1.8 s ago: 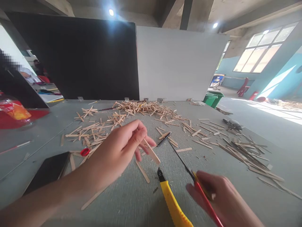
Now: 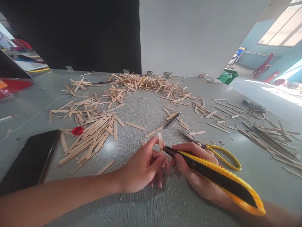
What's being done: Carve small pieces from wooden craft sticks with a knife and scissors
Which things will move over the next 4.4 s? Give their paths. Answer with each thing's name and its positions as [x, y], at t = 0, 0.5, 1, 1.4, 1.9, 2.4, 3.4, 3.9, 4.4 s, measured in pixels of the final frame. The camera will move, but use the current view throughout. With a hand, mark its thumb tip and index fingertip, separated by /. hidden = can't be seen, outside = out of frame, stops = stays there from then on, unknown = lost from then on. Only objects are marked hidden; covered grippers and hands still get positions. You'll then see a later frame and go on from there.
carved wooden craft stick: [160, 144] [160, 143] [160, 145] [159, 145] [158, 144] [158, 144] [166, 145] [170, 149] [169, 148]
yellow utility knife: [216, 177] [213, 177] [211, 176] [209, 186] [206, 173] [206, 171] [201, 197] [204, 204] hidden
left hand: [170, 154]/[164, 154] [169, 156]/[166, 155] [168, 156]/[165, 156] [170, 156]/[165, 156] [168, 154]/[163, 158] [169, 155]/[164, 158] [169, 155]/[172, 156] [172, 163]/[172, 163] [171, 160]/[173, 162]
right hand: [176, 153]/[173, 152] [173, 155]/[171, 154] [169, 156]/[168, 158] [170, 163]/[162, 160] [167, 154]/[161, 154] [168, 155]/[160, 152] [177, 170]/[169, 163] [184, 178]/[170, 159] unknown

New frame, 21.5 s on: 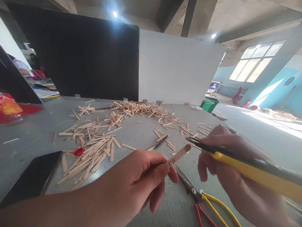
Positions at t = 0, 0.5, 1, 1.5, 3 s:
carved wooden craft stick: [176, 158] [175, 164] [174, 166] [173, 167] [169, 172]
yellow utility knife: hidden [237, 178] [236, 181] hidden [240, 172]
left hand: [173, 161]/[174, 187] [170, 168]/[174, 172] [173, 170]/[170, 197] [167, 178]/[175, 163] [174, 189]/[177, 186]
right hand: [214, 165]/[201, 145] [206, 186]/[201, 172] [218, 199]/[202, 172] unknown

